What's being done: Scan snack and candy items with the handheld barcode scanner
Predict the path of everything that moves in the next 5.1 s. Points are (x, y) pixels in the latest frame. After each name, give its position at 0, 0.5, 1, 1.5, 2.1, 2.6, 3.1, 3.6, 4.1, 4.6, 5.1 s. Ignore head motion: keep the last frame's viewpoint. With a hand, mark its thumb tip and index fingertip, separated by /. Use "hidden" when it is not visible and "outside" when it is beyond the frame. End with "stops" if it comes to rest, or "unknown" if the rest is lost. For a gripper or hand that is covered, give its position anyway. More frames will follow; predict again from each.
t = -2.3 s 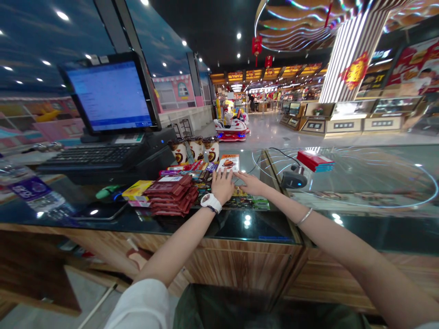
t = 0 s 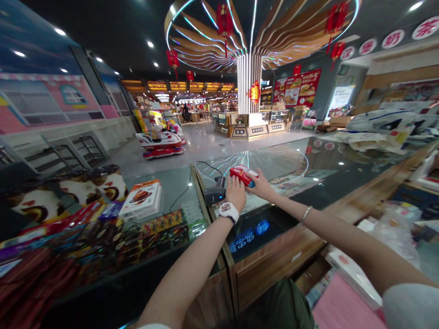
red snack box with blue end: (244, 174) (246, 174) (247, 171) (208, 167) (183, 186) (194, 190) (190, 187) (195, 183) (193, 184) (191, 184) (184, 185)
left hand: (243, 190)/(241, 181) (245, 192)/(248, 181) (245, 190)/(246, 176) (206, 188)/(214, 171) (182, 194)/(188, 188) (184, 194)/(188, 186) (173, 191)/(180, 193) (172, 197)/(181, 189) (183, 199)/(185, 182) (180, 198)/(185, 183) (177, 199)/(179, 186)
right hand: (245, 187)/(245, 174) (250, 183)/(255, 171) (251, 181)/(255, 167) (214, 180)/(221, 160) (192, 201)/(189, 177) (202, 191)/(198, 192) (201, 198)/(195, 179) (204, 197)/(201, 173) (205, 193)/(198, 175) (207, 190)/(198, 175) (230, 192)/(214, 185)

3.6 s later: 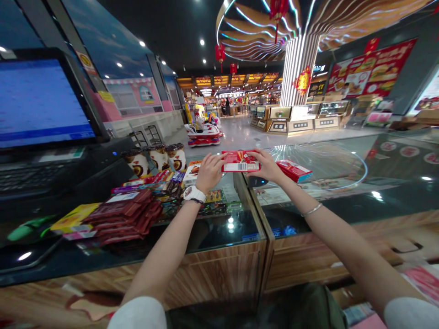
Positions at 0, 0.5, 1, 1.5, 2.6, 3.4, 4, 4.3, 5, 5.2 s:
red snack box with blue end: (239, 162) (238, 162) (236, 162) (230, 162) (222, 158) (215, 159) (216, 159) (219, 159) (220, 161) (217, 168)
black handheld barcode scanner: (258, 180) (258, 180) (258, 180) (258, 180) (252, 153) (242, 161) (242, 166) (250, 176) (255, 180) (255, 180)
left hand: (220, 170)/(228, 165) (229, 174)/(232, 159) (226, 172)/(232, 160) (222, 173)/(226, 162) (216, 170)/(216, 159) (211, 171)/(212, 161) (211, 171)/(212, 160) (213, 171)/(215, 160) (217, 174)/(215, 162) (212, 180)/(212, 168)
right hand: (245, 176)/(246, 154) (247, 172)/(243, 155) (249, 169)/(243, 154) (268, 177)/(254, 168) (253, 164)/(254, 164) (246, 172)/(251, 175) (249, 179)/(245, 173) (255, 179)/(245, 174) (266, 172)/(251, 168) (248, 171)/(241, 158)

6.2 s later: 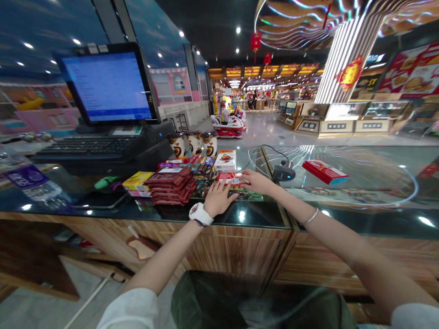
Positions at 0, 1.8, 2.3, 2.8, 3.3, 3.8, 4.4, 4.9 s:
red snack box with blue end: (232, 180) (247, 182) (229, 148) (226, 156) (223, 152) stops
left hand: (237, 194)/(232, 183) (249, 191)/(243, 180) (234, 154)/(225, 150) (226, 163)/(227, 161) (222, 166)/(225, 159) (233, 161)/(233, 149) (299, 178)/(307, 169) (325, 181)/(328, 168)
right hand: (241, 185)/(237, 181) (257, 183)/(250, 181) (242, 163)/(233, 151) (236, 170)/(227, 159) (229, 172)/(224, 161) (243, 167)/(238, 150) (314, 175)/(315, 157) (326, 181)/(335, 166)

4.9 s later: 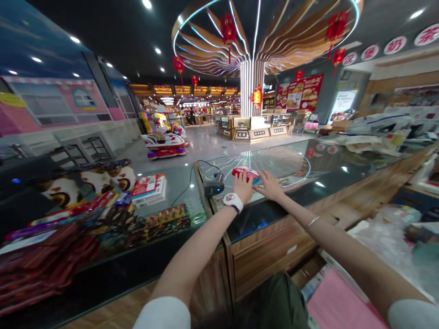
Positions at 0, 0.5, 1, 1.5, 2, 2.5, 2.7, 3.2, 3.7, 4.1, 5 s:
red snack box with blue end: (246, 174) (247, 173) (249, 174) (250, 174) (217, 175) (186, 184) (184, 185) (183, 182) (187, 177) (186, 179) (182, 181)
left hand: (252, 188)/(251, 176) (251, 189)/(250, 178) (249, 185)/(249, 178) (247, 179)/(250, 178) (208, 182)/(213, 182) (169, 185)/(175, 183) (167, 186)/(175, 184) (165, 187)/(173, 188) (160, 188)/(171, 173) (182, 192)/(182, 178) (177, 194)/(179, 183)
right hand: (254, 187)/(257, 172) (256, 187)/(255, 174) (262, 185)/(258, 178) (255, 180)/(251, 180) (228, 181)/(222, 180) (198, 188)/(189, 178) (198, 188)/(193, 184) (197, 191)/(202, 186) (202, 184)/(200, 175) (199, 183)/(194, 176) (223, 176)/(213, 170)

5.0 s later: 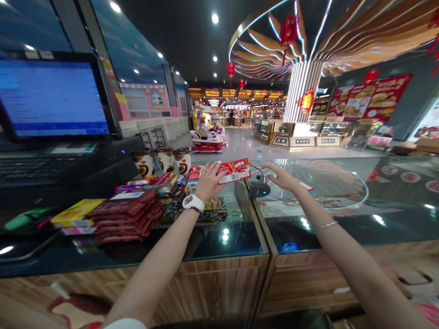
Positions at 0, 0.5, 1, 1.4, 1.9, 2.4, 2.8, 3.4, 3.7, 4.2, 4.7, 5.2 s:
red snack box with blue end: (233, 171) (233, 170) (231, 169) (228, 167) (223, 165) (221, 166) (220, 165) (221, 164) (221, 164) (225, 166) (232, 166) (230, 166)
black handheld barcode scanner: (259, 189) (260, 188) (256, 186) (267, 162) (249, 173) (249, 174) (248, 174) (249, 182) (252, 190) (259, 191) stops
left hand: (224, 183)/(227, 173) (224, 182)/(226, 173) (221, 181)/(223, 172) (220, 179)/(221, 170) (216, 178)/(217, 168) (213, 178)/(215, 168) (214, 178)/(215, 168) (213, 178)/(215, 168) (213, 177)/(214, 167) (217, 180)/(218, 169) (226, 181)/(225, 169) (230, 179)/(224, 169)
right hand: (269, 175)/(260, 167) (265, 189)/(253, 182) (262, 189)/(252, 182) (260, 176)/(260, 170) (254, 185)/(252, 181) (253, 186)/(251, 181) (252, 186)/(251, 181) (255, 193)/(248, 182) (262, 195)/(251, 188) (265, 193)/(253, 190) (257, 177)/(250, 170) (239, 193)/(233, 172)

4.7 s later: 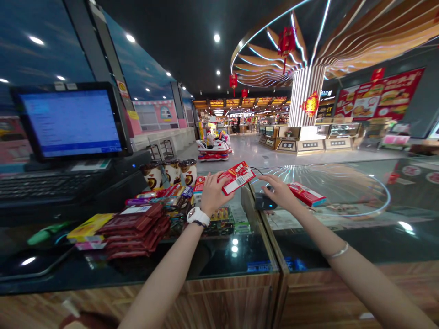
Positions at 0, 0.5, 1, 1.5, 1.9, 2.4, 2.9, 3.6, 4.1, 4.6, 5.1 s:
red snack box with blue end: (237, 177) (235, 178) (240, 179) (213, 174) (201, 184) (205, 187) (205, 181) stops
left hand: (232, 192)/(230, 180) (236, 190)/(229, 180) (237, 191)/(239, 184) (210, 187)/(212, 180) (197, 193)/(201, 188) (201, 196)/(204, 189) (203, 201)/(205, 190) (206, 202)/(205, 187) (232, 199)/(236, 186) (294, 217)/(300, 208) (307, 207)/(305, 192)
right hand: (263, 187)/(255, 180) (245, 204)/(238, 182) (244, 197)/(242, 182) (218, 188)/(215, 179) (206, 193)/(203, 187) (212, 198)/(209, 190) (214, 205)/(208, 191) (216, 206)/(208, 189) (246, 197)/(238, 181) (306, 204)/(303, 186) (309, 202)/(313, 187)

